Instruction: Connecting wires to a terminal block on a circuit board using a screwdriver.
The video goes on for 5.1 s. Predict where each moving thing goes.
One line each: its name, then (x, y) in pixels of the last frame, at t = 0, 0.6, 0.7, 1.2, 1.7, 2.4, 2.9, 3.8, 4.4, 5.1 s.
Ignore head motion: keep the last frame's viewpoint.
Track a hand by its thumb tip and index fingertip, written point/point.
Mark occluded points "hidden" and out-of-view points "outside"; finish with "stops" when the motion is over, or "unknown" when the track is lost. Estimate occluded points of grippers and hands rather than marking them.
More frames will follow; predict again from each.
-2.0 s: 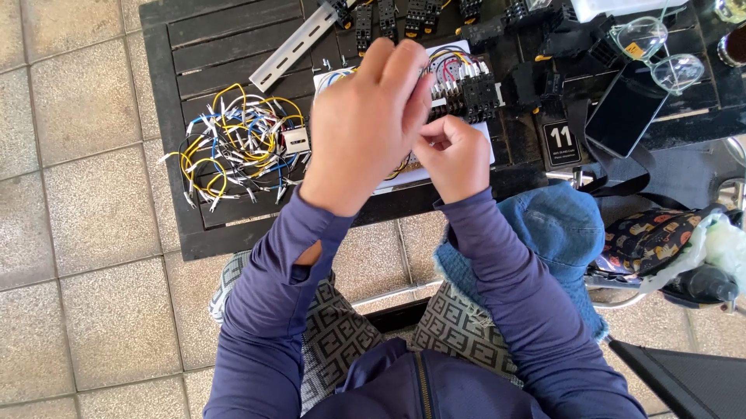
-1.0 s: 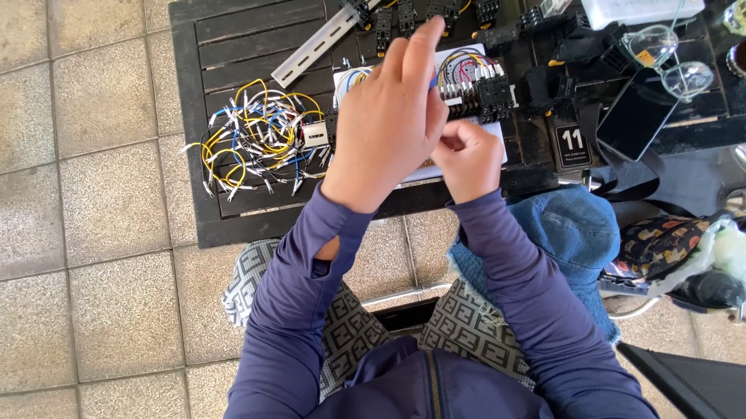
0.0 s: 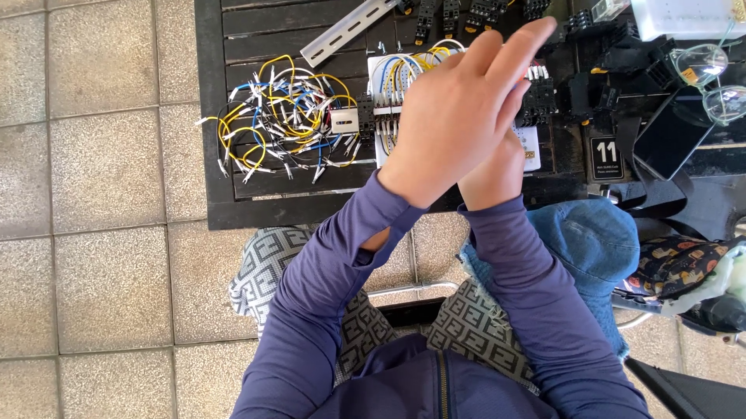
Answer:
orange and blue screwdriver: hidden hidden hidden (514, 71) (511, 78) (507, 79) (505, 80) (510, 85) (494, 79) (493, 83)
left hand: (518, 72)/(545, 26) (507, 76)/(520, 36) (523, 74)/(511, 50) (518, 72)/(507, 56) (540, 82)/(520, 39) (534, 76)/(523, 30) (518, 79)/(529, 26) (509, 82)/(538, 26) (523, 66)/(506, 45) (500, 85)/(521, 26)
right hand: (463, 138)/(469, 142) (452, 128)/(463, 130) (456, 130)/(468, 130) (471, 126)/(485, 128) (476, 114)/(492, 121) (479, 116)/(499, 122) (465, 128)/(484, 125) (467, 131)/(484, 118) (462, 139)/(482, 130) (464, 125)/(490, 86)

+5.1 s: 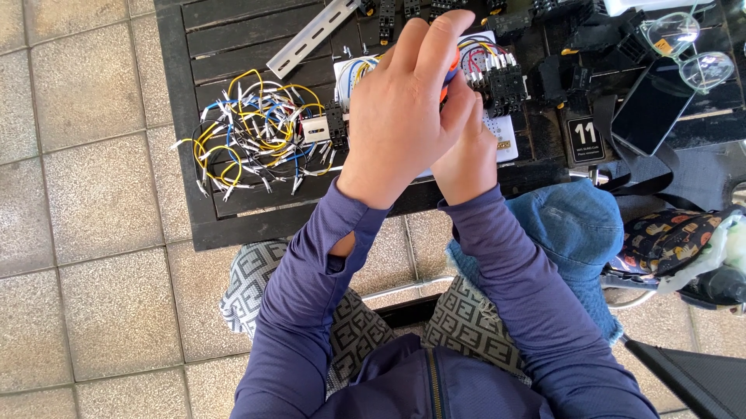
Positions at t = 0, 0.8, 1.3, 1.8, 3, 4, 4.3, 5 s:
orange and blue screwdriver: (448, 80) (455, 78) (451, 78) (461, 80) (474, 73) (281, 59) (107, 96) (104, 103)
left hand: (456, 81)/(465, 21) (474, 60)/(472, 24) (473, 66)/(477, 7) (477, 67)/(495, 11) (474, 71)/(502, 35) (250, 60)/(173, 34) (78, 142)/(98, 143) (65, 143)/(88, 146)
right hand: (437, 121)/(457, 80) (436, 122)/(472, 71) (432, 125)/(460, 81) (436, 132)/(452, 141) (433, 138)/(442, 140) (389, 176)/(397, 155) (364, 171)/(360, 160) (308, 141)/(311, 138)

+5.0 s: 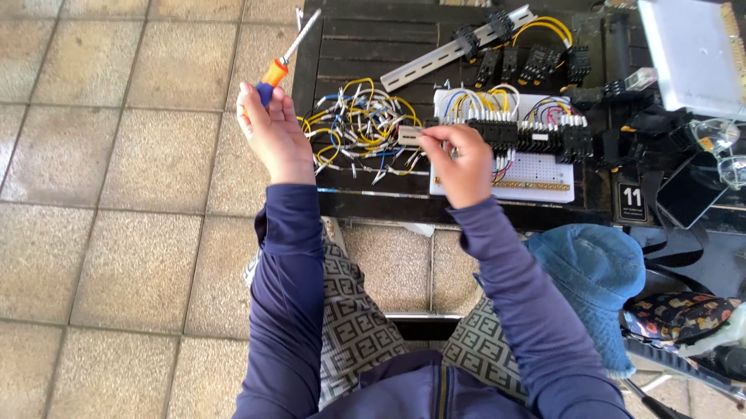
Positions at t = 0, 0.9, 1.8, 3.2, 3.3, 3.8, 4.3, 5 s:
orange and blue screwdriver: (279, 68) (474, 117) (480, 115) (471, 117) (473, 117) (482, 118) (485, 119) (524, 103)
black wire with white ferrules: (429, 140) (508, 183) (478, 177) (478, 170) (477, 170) (480, 168) stops
left hand: (242, 87)/(250, 96) (461, 107)/(463, 79) (469, 103)/(463, 76) (460, 103)/(456, 79) (466, 105)/(458, 80) (479, 109)/(467, 78) (498, 128)/(486, 99) (537, 97)/(552, 73)
right hand: (416, 139)/(421, 136) (522, 187)/(519, 187) (469, 186)/(482, 173) (490, 170)/(489, 178) stops

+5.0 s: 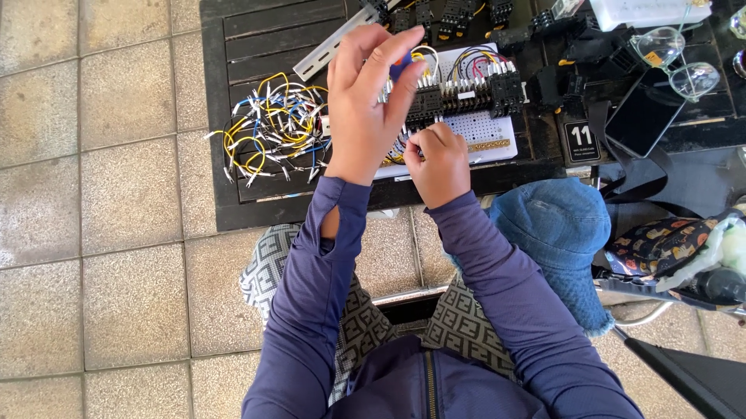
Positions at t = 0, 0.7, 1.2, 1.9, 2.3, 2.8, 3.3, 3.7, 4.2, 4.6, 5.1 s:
orange and blue screwdriver: (400, 70) (405, 71) (404, 85) (401, 88) (397, 85) (411, 73) (423, 76) (441, 72) (452, 67) (461, 62) (447, 76)
black wire with white ferrules: (411, 140) (410, 140) (409, 140) (411, 140) (452, 140) (452, 140) (427, 153) (423, 156) stops
left hand: (414, 60)/(416, 31) (423, 68)/(423, 35) (398, 60)/(410, 28) (394, 63)/(414, 41) (388, 61)/(399, 28) (413, 65)/(415, 30) (425, 70)/(430, 38) (435, 71)/(461, 47) (459, 60)/(478, 18) (483, 48)/(461, 35) (450, 76)/(469, 32)
right hand: (417, 142)/(418, 152) (416, 142)/(416, 151) (416, 142)/(418, 153) (418, 141)/(420, 148) (480, 145)/(484, 144) (469, 111)/(471, 111) (438, 135)/(437, 142) (440, 137)/(448, 147) stops

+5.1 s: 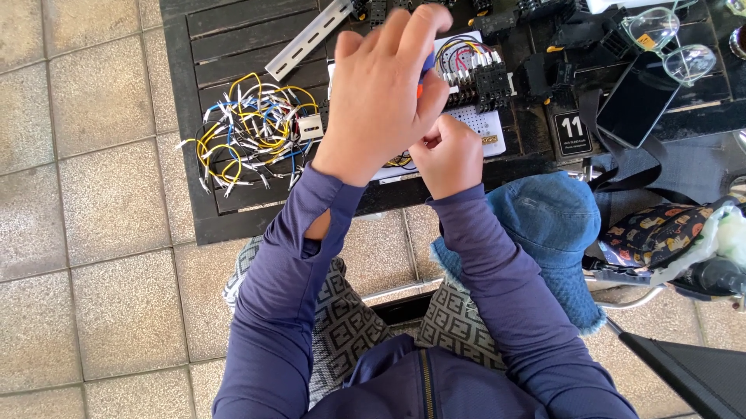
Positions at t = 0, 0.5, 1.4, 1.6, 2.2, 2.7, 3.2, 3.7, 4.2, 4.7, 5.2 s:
orange and blue screwdriver: (423, 79) (424, 79) (422, 72) (418, 80) (435, 55) (430, 50) (402, 54) (375, 57) (391, 81) (374, 77) (384, 85)
left hand: (427, 78)/(444, 31) (427, 73)/(447, 4) (429, 50)/(437, 3) (454, 57)/(437, 9) (449, 53)/(458, 5) (427, 51)/(452, 13) (446, 65)/(462, 12) (382, 59)/(389, 4) (397, 78)/(413, 37) (386, 53)/(379, 54) (402, 63)/(386, 20)
right hand: (422, 140)/(433, 149) (419, 136)/(432, 147) (418, 137)/(427, 147) (417, 134)/(428, 147) (421, 139)/(426, 146) (420, 138)/(423, 145) (401, 169)/(399, 159) (375, 203)/(380, 151) (382, 194)/(391, 151) (381, 198)/(391, 152) (381, 201)/(392, 155)

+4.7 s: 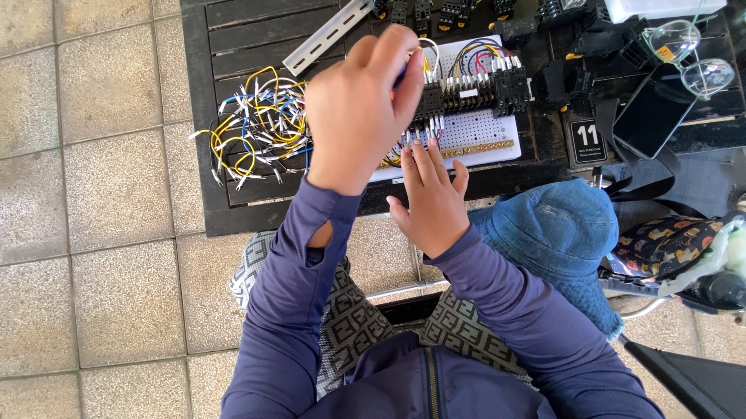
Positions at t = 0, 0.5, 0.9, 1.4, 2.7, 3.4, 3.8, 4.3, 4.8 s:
orange and blue screwdriver: (401, 74) (410, 83) (408, 63) (212, 24) (169, 51) (306, 38) (316, 39) stops
second dark wire with white ferrules: hidden hidden hidden hidden (312, 134) (416, 151) (425, 152) (445, 135) (412, 151)
left hand: (415, 51)/(407, 51) (430, 62)/(418, 18) (411, 58)/(406, 0) (154, 48)/(175, 50) (182, 74)/(180, 53) (290, 67)/(289, 45) (298, 64)/(299, 46) (303, 67)/(305, 52) (299, 68)/(302, 52)
right hand: (393, 197)/(406, 151) (393, 200)/(406, 154) (391, 200)/(406, 151) (381, 185)/(394, 154) (307, 138)/(316, 132) (424, 141)/(426, 155) (419, 137)/(422, 148) (443, 129)/(445, 138) (415, 144)/(420, 160)

